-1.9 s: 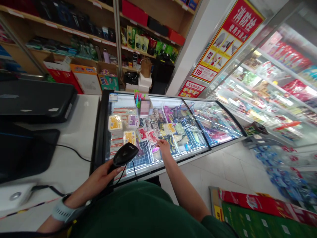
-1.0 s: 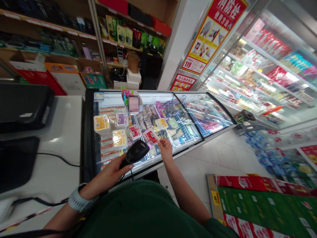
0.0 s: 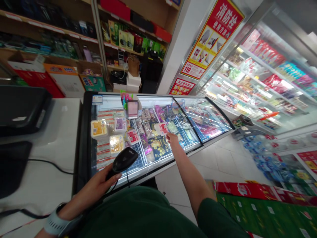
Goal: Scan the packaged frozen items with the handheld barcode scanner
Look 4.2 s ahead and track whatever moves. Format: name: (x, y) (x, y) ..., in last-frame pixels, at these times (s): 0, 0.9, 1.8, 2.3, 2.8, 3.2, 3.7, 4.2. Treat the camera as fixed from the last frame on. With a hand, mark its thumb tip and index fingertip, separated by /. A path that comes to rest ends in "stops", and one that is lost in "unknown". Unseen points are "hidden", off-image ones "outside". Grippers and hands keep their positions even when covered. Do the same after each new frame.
black handheld barcode scanner: (124, 161) (110, 165) (115, 163) (135, 160) (136, 160) (136, 159) (133, 161) (128, 160)
clear pack with red label: (132, 137) (132, 137) (143, 139) (151, 140) (152, 140) (152, 140) (163, 129) (163, 128)
left hand: (121, 175)/(124, 162) (108, 179)/(112, 168) (113, 177)/(116, 166) (132, 174)/(135, 162) (134, 173)/(135, 164) (134, 172)/(136, 162) (130, 173)/(132, 162) (125, 173)/(127, 163)
right hand: (168, 132)/(167, 133) (142, 140)/(143, 140) (150, 142)/(149, 143) (159, 145)/(159, 144) (160, 145)/(160, 143) (160, 144)/(160, 143) (169, 132)/(167, 134) (161, 137)/(162, 137)

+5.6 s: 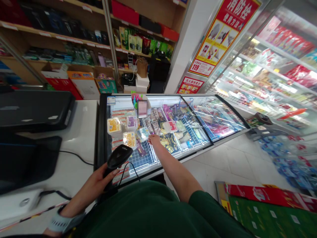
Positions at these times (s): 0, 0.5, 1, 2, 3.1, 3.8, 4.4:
black handheld barcode scanner: (118, 157) (128, 155) (137, 155) (147, 157) (148, 158) (140, 157) (127, 156)
clear pack with blue label: hidden (166, 142) (177, 137) (169, 137) (166, 136) (173, 125) (172, 124)
left hand: (119, 169)/(120, 163) (128, 167)/(128, 160) (136, 168)/(136, 160) (145, 170)/(145, 161) (146, 171)/(146, 159) (138, 170)/(140, 159) (128, 168)/(128, 160)

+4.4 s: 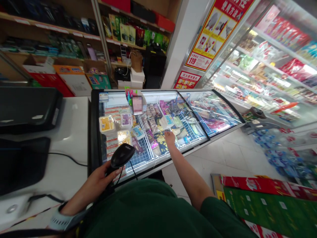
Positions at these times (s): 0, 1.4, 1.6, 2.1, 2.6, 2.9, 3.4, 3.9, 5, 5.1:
black handheld barcode scanner: (121, 156) (138, 156) (146, 159) (148, 161) (146, 159) (141, 158) (131, 156) (124, 156) (123, 156) (126, 156)
clear pack with blue label: (138, 132) (156, 137) (158, 140) (159, 141) (158, 140) (166, 129) (169, 120) stops
clear pack with purple label: hidden (139, 133) (139, 133) (139, 133) (139, 133) (139, 133) (139, 133) (139, 133) (149, 137) (152, 137)
left hand: (122, 170)/(123, 161) (136, 171)/(139, 158) (143, 173)/(145, 161) (147, 175)/(147, 165) (145, 173)/(145, 162) (140, 171)/(140, 161) (131, 170)/(132, 160) (125, 168)/(126, 161) (123, 168)/(125, 161) (127, 168)/(128, 161)

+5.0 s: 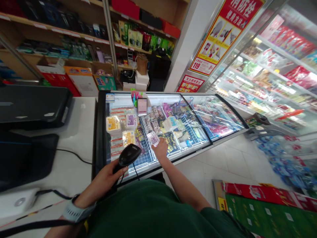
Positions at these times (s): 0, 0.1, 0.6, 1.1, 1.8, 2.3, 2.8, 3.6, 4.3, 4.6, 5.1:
black handheld barcode scanner: (129, 155) (132, 156) (146, 158) (149, 159) (150, 159) (148, 158) (139, 155) (125, 150) (116, 149) (115, 151) (109, 156)
clear pack with purple label: (153, 138) (156, 139) (161, 139) (161, 139) (160, 140) (161, 139) (174, 122) stops
left hand: (129, 167)/(130, 160) (133, 167)/(134, 160) (146, 171)/(146, 164) (150, 172)/(149, 163) (151, 172)/(151, 163) (149, 170)/(148, 162) (139, 168)/(140, 160) (126, 161)/(127, 154) (118, 159)/(119, 154) (117, 160)/(118, 155) (111, 166)/(112, 161)
right hand: (154, 145)/(159, 139) (156, 145)/(162, 139) (163, 148)/(170, 140) (163, 148)/(169, 140) (162, 149)/(168, 141) (163, 147)/(169, 140) (175, 127)/(182, 124) (145, 118)/(142, 113) (140, 115)/(139, 111) (141, 119)/(142, 118) (133, 140)/(138, 141)

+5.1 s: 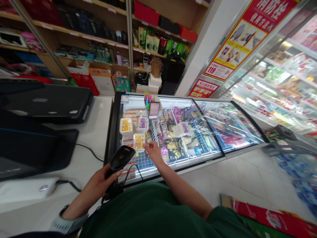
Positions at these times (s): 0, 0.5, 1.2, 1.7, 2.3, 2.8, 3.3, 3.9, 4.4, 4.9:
black handheld barcode scanner: (121, 159) (112, 167) (136, 168) (148, 172) (143, 169) (116, 164) (74, 157) (112, 160) (124, 159) (135, 159)
clear pack with yellow label: (139, 141) (144, 143) (153, 144) (160, 149) (174, 141) (172, 134) stops
clear pack with purple label: hidden hidden (140, 142) (140, 142) (140, 142) (140, 142) (140, 142) (140, 143) (153, 144) (158, 135)
left hand: (123, 171)/(123, 164) (114, 179)/(115, 173) (137, 184)/(137, 170) (147, 189)/(149, 175) (145, 186)/(142, 172) unknown

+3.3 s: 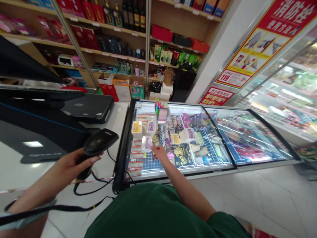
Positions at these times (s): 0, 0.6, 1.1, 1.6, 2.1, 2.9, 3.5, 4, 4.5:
black handheld barcode scanner: (99, 145) (123, 152) (132, 153) (141, 154) (149, 155) (152, 153) (150, 154) (130, 152) (123, 151)
clear pack with purple label: (147, 143) (147, 144) (158, 145) (163, 137) (160, 142) (162, 143) (169, 142) (172, 140) (175, 137)
left hand: (104, 158)/(104, 154) (120, 163)/(125, 157) unknown
right hand: (151, 147)/(155, 149) (152, 148)/(152, 150) (163, 150)/(164, 151) (168, 144)/(168, 145) (167, 147)/(167, 148) (169, 149)/(169, 148) (174, 147)/(173, 148) unknown

